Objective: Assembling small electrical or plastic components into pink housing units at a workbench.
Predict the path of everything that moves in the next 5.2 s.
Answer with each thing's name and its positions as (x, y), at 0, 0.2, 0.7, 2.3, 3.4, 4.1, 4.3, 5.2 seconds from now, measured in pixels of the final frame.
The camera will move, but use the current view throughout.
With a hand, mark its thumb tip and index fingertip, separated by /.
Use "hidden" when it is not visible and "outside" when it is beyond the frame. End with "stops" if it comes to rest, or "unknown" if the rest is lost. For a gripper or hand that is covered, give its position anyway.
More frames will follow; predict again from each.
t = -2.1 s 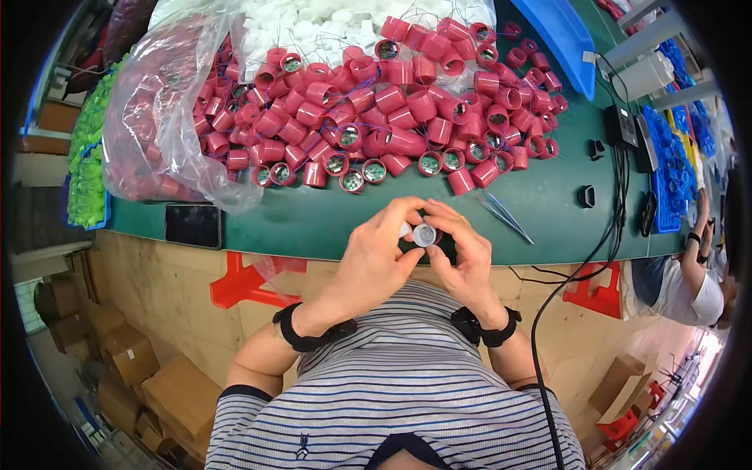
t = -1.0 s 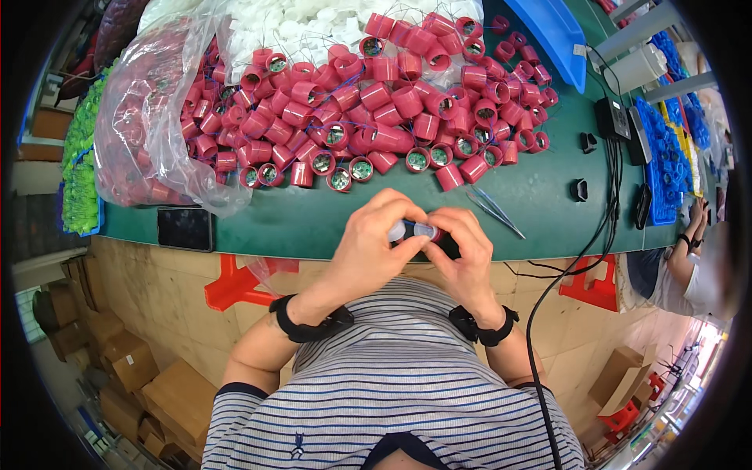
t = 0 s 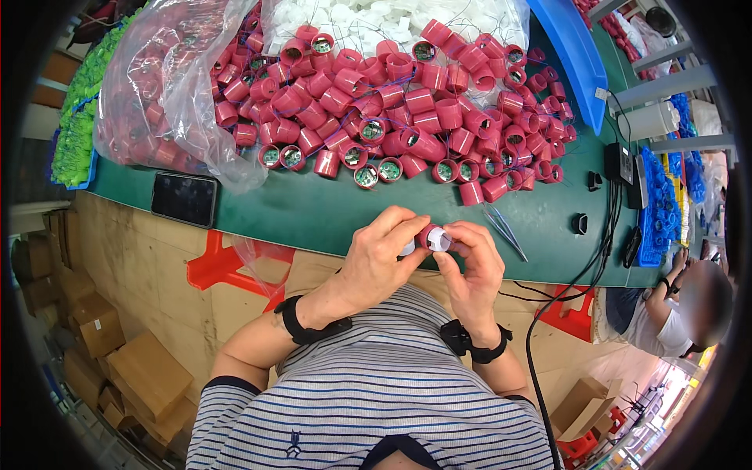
pink cylindrical housing: (428, 236) (424, 234) (418, 234) (406, 231) (402, 236) (406, 248) (407, 252) (373, 242)
white plastic insert: (438, 240) (435, 238) (427, 236) (409, 236) (406, 243) (409, 251) (409, 254) hidden
white plastic insert: (407, 248) (404, 247) (396, 245) (381, 232) (380, 234) (382, 242) (381, 251) (359, 243)
left hand: (422, 249)/(427, 218) (418, 248)/(424, 217) (413, 248)/(416, 217) (402, 234)/(409, 223) (401, 234)/(407, 225) (400, 247)/(402, 229) (405, 264)/(410, 244) (375, 242)/(374, 224)
right hand: (432, 254)/(446, 228) (431, 251)/(444, 227) (425, 250)/(433, 227) (405, 250)/(413, 220) (398, 255)/(410, 229) (399, 263)/(409, 239) (401, 267)/(413, 246) (379, 262)/(377, 240)

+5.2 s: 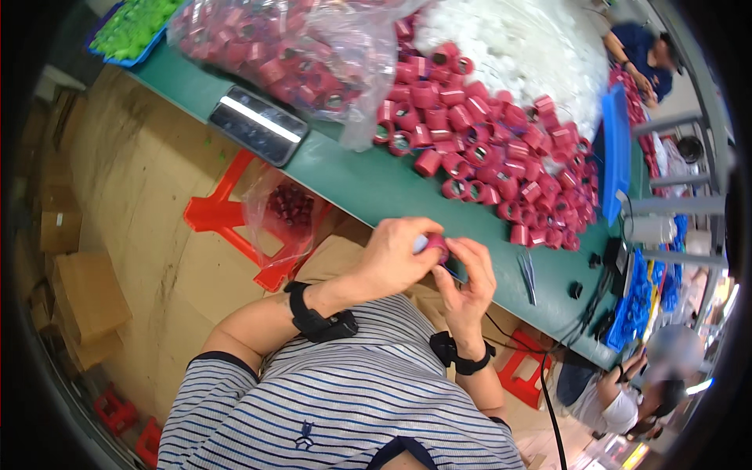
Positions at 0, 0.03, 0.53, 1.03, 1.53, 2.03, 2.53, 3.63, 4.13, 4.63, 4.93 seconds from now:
pink cylindrical housing: (436, 247) (439, 247) (441, 258) (265, 202) hidden hidden hidden hidden hidden hidden hidden
pink cylindrical housing: (519, 234) (519, 234) (519, 234) (519, 234) (519, 234) (519, 234) (519, 234) (488, 250) (478, 247) (485, 249) (489, 250)
white plastic insert: (419, 243) (424, 244) (427, 257) (260, 216) (278, 204) (296, 212) (383, 237) (452, 238) (456, 237) (458, 232) (460, 229)
white plastic insert: hidden hidden hidden hidden (274, 217) (298, 233) (344, 263) hidden hidden hidden hidden
left hand: (437, 247)/(438, 232) (437, 246)/(440, 230) (435, 264)/(440, 250) (258, 197)/(270, 203) (280, 188)/(288, 188) (303, 196)/(312, 198) (384, 237)/(404, 224) (458, 245)/(470, 235) (475, 255)/(466, 242) (476, 226)/(463, 229) (473, 223)/(461, 229)
right hand: (433, 266)/(448, 245) (436, 265)/(446, 247) (441, 269)/(445, 261) (468, 275)/(465, 264) (501, 284)/(498, 272) (483, 295)/(483, 288) (511, 271)/(527, 260) (482, 258)/(515, 222) (477, 245)/(487, 233) (471, 241)/(481, 229) (468, 239)/(479, 230)

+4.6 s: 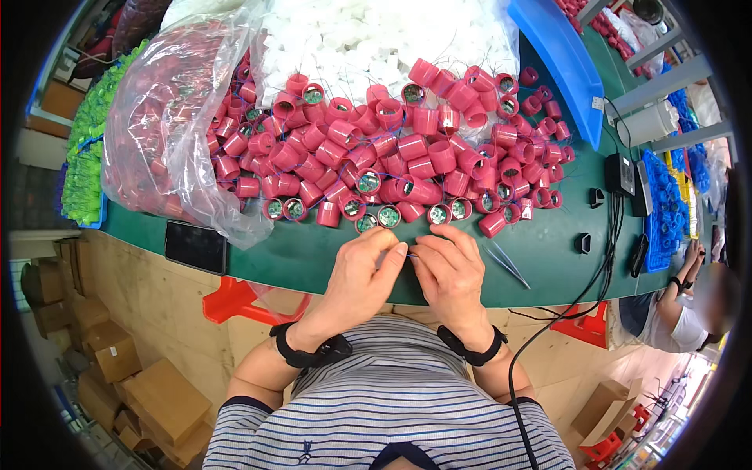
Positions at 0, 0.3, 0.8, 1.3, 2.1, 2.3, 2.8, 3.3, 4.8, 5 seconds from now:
left hand: (404, 248)/(395, 256) (399, 248)/(393, 256) (373, 248)/(396, 235) (390, 270)/(390, 246) (383, 264)/(396, 250) (382, 263)/(394, 250) (384, 267)/(393, 253) (382, 265)/(395, 255) (391, 267)/(395, 258) (389, 266)/(395, 258)
right hand: (416, 259)/(416, 246) (407, 262)/(410, 251) (412, 260)/(416, 257) (413, 259)/(417, 256) (408, 267)/(415, 264) stops

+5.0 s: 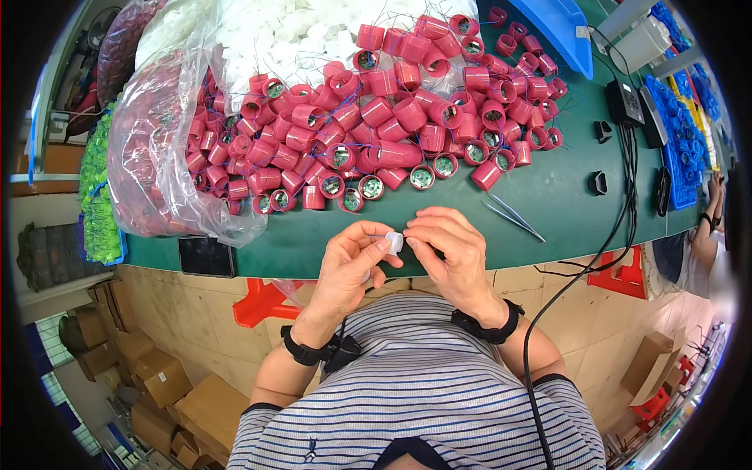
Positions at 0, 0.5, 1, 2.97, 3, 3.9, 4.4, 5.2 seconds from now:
pink cylindrical housing: hidden hidden (429, 241) (423, 244) (421, 244) (408, 253) (407, 254) (399, 248)
white plastic insert: (394, 242) (393, 243) (398, 241) (437, 244) (435, 246) (425, 257) (422, 258) (409, 254)
left hand: (384, 240)/(391, 231) (386, 241)/(390, 232) (401, 249)/(394, 232) (422, 258)/(425, 230) (420, 259)/(425, 231) (413, 269)/(419, 237) (411, 267)/(419, 234) (403, 251)/(406, 230)
right hand: (411, 242)/(412, 232) (410, 242)/(410, 233) (420, 244)/(422, 229) (429, 256)/(437, 229) (429, 258)/(435, 230) (428, 268)/(417, 242) (427, 267)/(416, 244) (409, 267)/(399, 242)

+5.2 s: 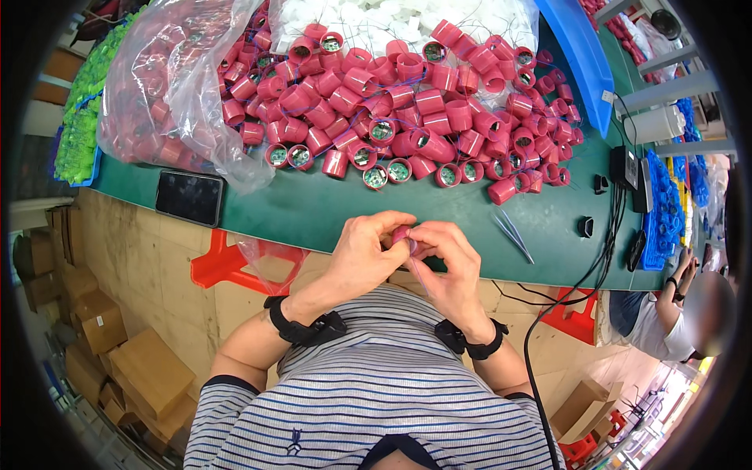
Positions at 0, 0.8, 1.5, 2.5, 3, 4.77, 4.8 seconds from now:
pink cylindrical housing: (403, 237) (404, 227) (412, 224) (401, 225) (372, 247) hidden hidden
left hand: (405, 242)/(411, 222) (404, 226)/(409, 212) (409, 227)/(417, 212) (402, 228)/(409, 212) (371, 245)/(374, 229) (387, 213)/(377, 213) (389, 211)/(377, 212)
right hand: (409, 258)/(411, 231) (408, 250)/(418, 221) (422, 237)/(425, 229) (412, 245)/(414, 237) (390, 264)/(387, 256) (400, 211)/(400, 199) (399, 211)/(398, 200)

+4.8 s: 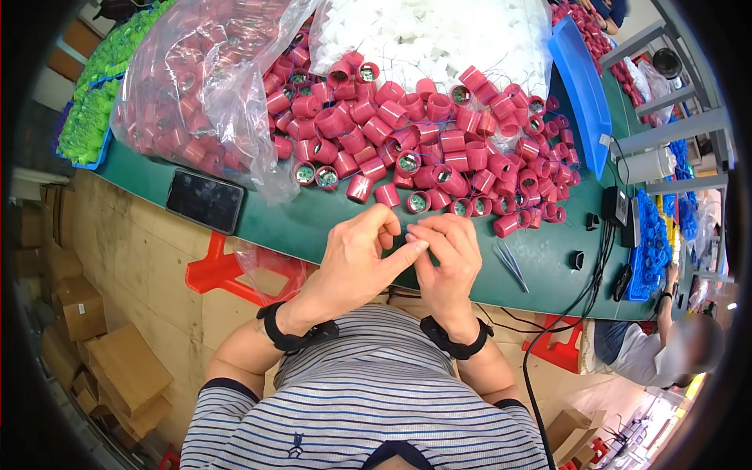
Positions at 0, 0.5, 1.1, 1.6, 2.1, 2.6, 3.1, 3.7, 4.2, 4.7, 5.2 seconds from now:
pink cylindrical housing: hidden (412, 246) (425, 250) (426, 252) hidden hidden hidden (424, 251) (421, 254) (421, 254) (414, 251)
white plastic insert: hidden (371, 256) (394, 238) (393, 240) (393, 243) (391, 244) (390, 247) (391, 250) (393, 257) (395, 276) (390, 266)
left hand: (406, 237)/(394, 237) (387, 229)/(393, 230) (389, 230)/(400, 221) (380, 234)/(396, 223) (381, 238)/(398, 227) (383, 241)/(397, 229) (384, 248)/(394, 232) (391, 255)/(390, 238) (395, 266)/(395, 246) (392, 288)/(396, 266) (386, 272)/(389, 253)
right hand: (413, 237)/(415, 227) (414, 239)/(417, 233) (405, 245)/(410, 240) (405, 244)/(409, 238) (403, 244)/(408, 240) (403, 248)/(409, 243) (401, 249)/(407, 241) (408, 256)/(414, 246) (418, 266)/(433, 245) (427, 278)/(433, 266) (411, 268)/(419, 258)

